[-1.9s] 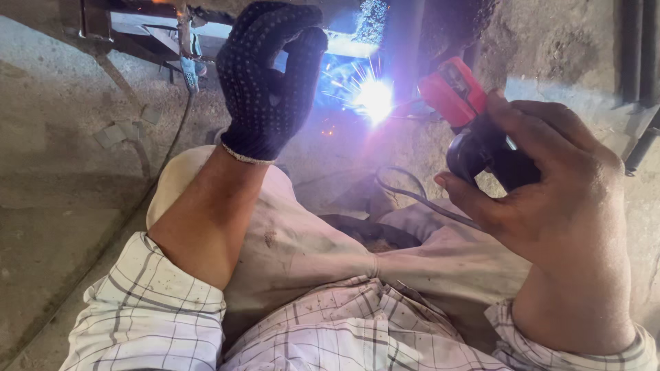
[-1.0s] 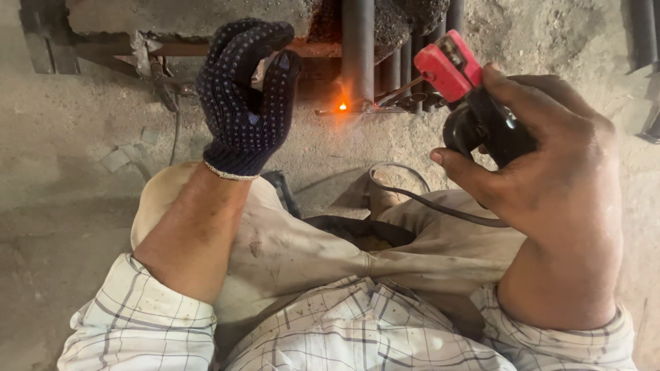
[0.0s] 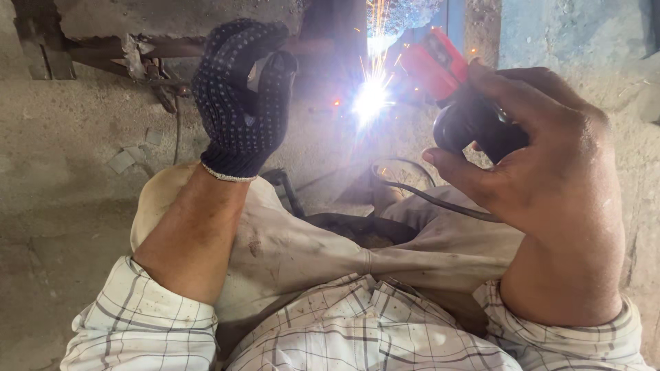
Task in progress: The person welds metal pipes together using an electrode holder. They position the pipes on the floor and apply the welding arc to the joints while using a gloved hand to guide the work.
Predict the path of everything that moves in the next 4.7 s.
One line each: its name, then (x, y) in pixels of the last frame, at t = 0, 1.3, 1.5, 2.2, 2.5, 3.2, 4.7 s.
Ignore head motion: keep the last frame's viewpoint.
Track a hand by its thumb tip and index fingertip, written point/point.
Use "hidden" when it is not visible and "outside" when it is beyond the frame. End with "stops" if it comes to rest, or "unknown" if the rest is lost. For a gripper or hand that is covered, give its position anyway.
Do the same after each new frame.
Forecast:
red and black electrode holder: (460, 99) (528, 86) (484, 125) (419, 168) (419, 167) (422, 167) (556, 145)
dark steel pipe with end plate: (351, 49) (351, 49) (351, 49) hidden hidden hidden outside
left hand: (283, 54)/(281, 36) (279, 48)/(267, 20) (275, 48)/(235, 12) (270, 40)/(280, 25) (284, 49)/(245, 12) (290, 47)/(264, 27) outside
right hand: (433, 148)/(455, 71) (472, 121)/(535, 34) (442, 165)/(485, 96) (387, 182)/(422, 132) (392, 187)/(424, 130) (395, 184)/(426, 128) (569, 128)/(560, 129)

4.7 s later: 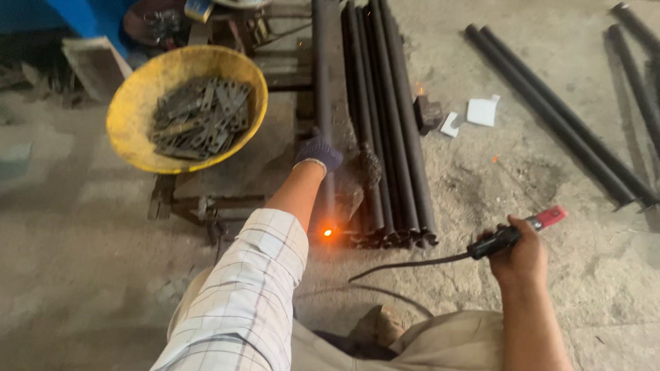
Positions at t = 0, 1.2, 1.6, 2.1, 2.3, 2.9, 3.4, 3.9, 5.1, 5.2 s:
red and black electrode holder: (514, 234) (560, 300) (552, 283) (544, 263) (540, 259) (521, 235) (491, 219) (479, 216) (483, 203) (484, 205)
dark steel pipe with end plate: (325, 108) (553, 108) stops
dark steel pipe: hidden hidden hidden hidden (383, 128) (369, 83) (374, 105) (365, 111) (340, 148) (339, 151)
left hand: (334, 154)/(311, 125) (469, 106)/(459, 92) (380, 198)/(361, 187) (410, 210)/(378, 174) (398, 208)/(372, 181) (353, 147)/(352, 155) (356, 224)/(349, 216) (379, 229)/(374, 217) (329, 207)/(345, 214) (324, 209)/(341, 216)
right hand: (513, 220)/(511, 223) (563, 283)/(562, 289) (553, 269)/(553, 274) (545, 250)/(540, 254) (542, 247)/(538, 250) (516, 221)/(525, 224) (481, 203)/(494, 204) (467, 204)/(481, 205) (469, 194)/(478, 191) (470, 196)/(479, 192)

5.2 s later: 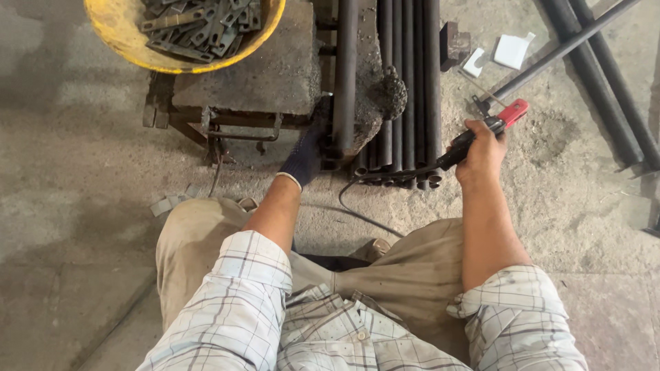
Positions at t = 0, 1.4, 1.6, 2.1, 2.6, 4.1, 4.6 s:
red and black electrode holder: (483, 134) (501, 149) (505, 150) (506, 158) (496, 140) (396, 149) (385, 155)
dark steel pipe: (345, 62) (340, 121) stops
left hand: (320, 123)/(337, 136) (189, 20)/(190, 26) (182, 31)/outside (172, 39)/(152, 14) (200, 29)/(193, 24) (327, 128)/(323, 124) (327, 128)/(322, 125)
right hand: (470, 122)/(481, 121) (487, 140)/(504, 139) (489, 141)/(508, 140) (490, 149)/(510, 148) (481, 134)/(497, 131) (371, 168)/(398, 139) (364, 177)/(386, 138)

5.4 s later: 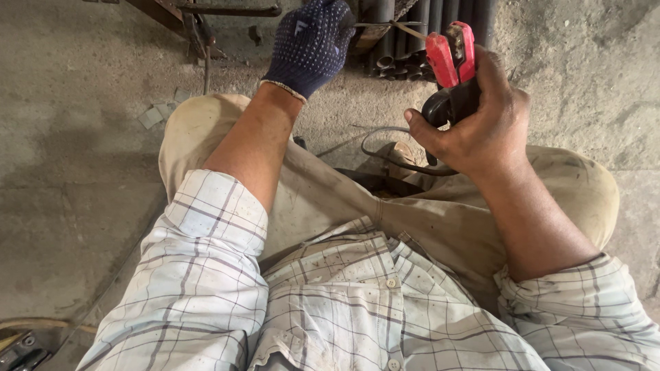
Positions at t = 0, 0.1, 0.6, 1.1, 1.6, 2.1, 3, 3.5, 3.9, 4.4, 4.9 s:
red and black electrode holder: (451, 85) (450, 85) (445, 86) (442, 86) (440, 85) (439, 85) (442, 87) (455, 75) (466, 65) (475, 53) (481, 46)
flat slotted metal plate: (387, 25) (386, 24) (387, 25) (387, 25) (387, 25) (386, 24) hidden hidden (382, 30) (376, 34) (372, 44)
left hand: (353, 23)/(343, 21) (353, 23)/(343, 18) (352, 25)/(345, 22) (351, 24)/(345, 18) (351, 26)/(347, 12) (349, 24)/(348, 12) (351, 34)/(346, 20) (354, 34)/(345, 20) (354, 32)/(345, 17) (356, 47)/(347, 13) (347, 62)/(342, 56)
right hand: (412, 114)/(457, 58) (411, 115)/(457, 58) (409, 114)/(452, 58) (406, 113)/(452, 54) (406, 115)/(450, 56) (404, 112)/(449, 54) (408, 111)/(440, 47) (414, 99)/(450, 53) (419, 88)/(475, 25) (434, 84)/(506, 17) (448, 84)/(501, 14)

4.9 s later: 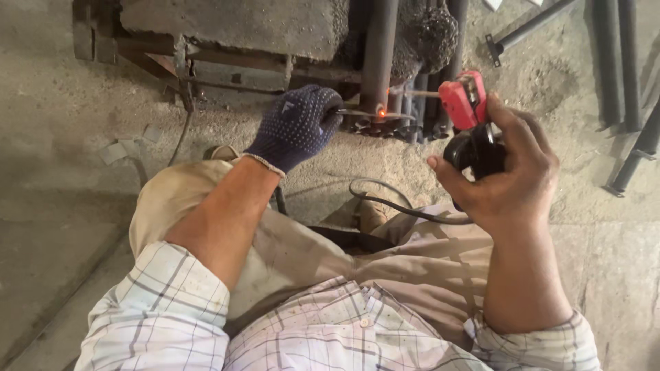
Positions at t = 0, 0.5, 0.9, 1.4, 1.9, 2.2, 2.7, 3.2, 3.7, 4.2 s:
red and black electrode holder: (470, 129) (428, 120) (422, 119) (422, 123) (426, 118) (418, 120) (419, 123) (460, 115) (453, 120) (452, 117)
left hand: (339, 112)/(333, 106) (335, 161)/(316, 146) (332, 177)/(326, 171) (343, 170)/(345, 158) (344, 170)/(356, 146) (341, 169)/(348, 151) (347, 176)/(343, 163) (333, 188)/(319, 177) stops
right hand: (439, 156)/(488, 106) (402, 159)/(432, 83) (404, 159)/(411, 90) (406, 150)/(407, 87) (407, 156)/(414, 88) (404, 159)/(415, 94) (403, 163)/(413, 98) (435, 154)/(472, 88) (430, 156)/(453, 91) (427, 153)/(457, 91)

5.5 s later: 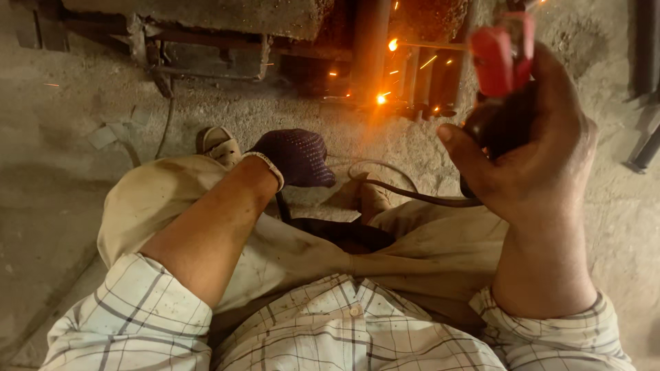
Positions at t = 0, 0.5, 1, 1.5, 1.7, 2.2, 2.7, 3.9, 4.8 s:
red and black electrode holder: (500, 93) (415, 151) (393, 157) (398, 152) (398, 155) (395, 155) (401, 152) (570, 77) (551, 95)
dark steel pipe: (370, 47) (370, 47) (370, 47) (370, 47) hidden hidden hidden outside outside
flat slotted metal plate: (366, 101) (366, 101) (366, 101) (366, 101) hidden hidden hidden (340, 52) (283, 28)
left hand: (327, 181)/(310, 171) (319, 189)/(304, 170) (316, 186)/(307, 172) (320, 184)/(311, 160) (321, 177)/(317, 154) (333, 179)/(325, 157) (326, 179)/(313, 163) outside outside
right hand: (454, 125)/(505, 60) (388, 165)/(413, 122) (375, 172)/(391, 137) (378, 167)/(391, 135) (376, 167)/(395, 137) (373, 166)/(393, 134) (378, 161)/(397, 136) (577, 59)/(568, 58) (561, 73)/(546, 83)

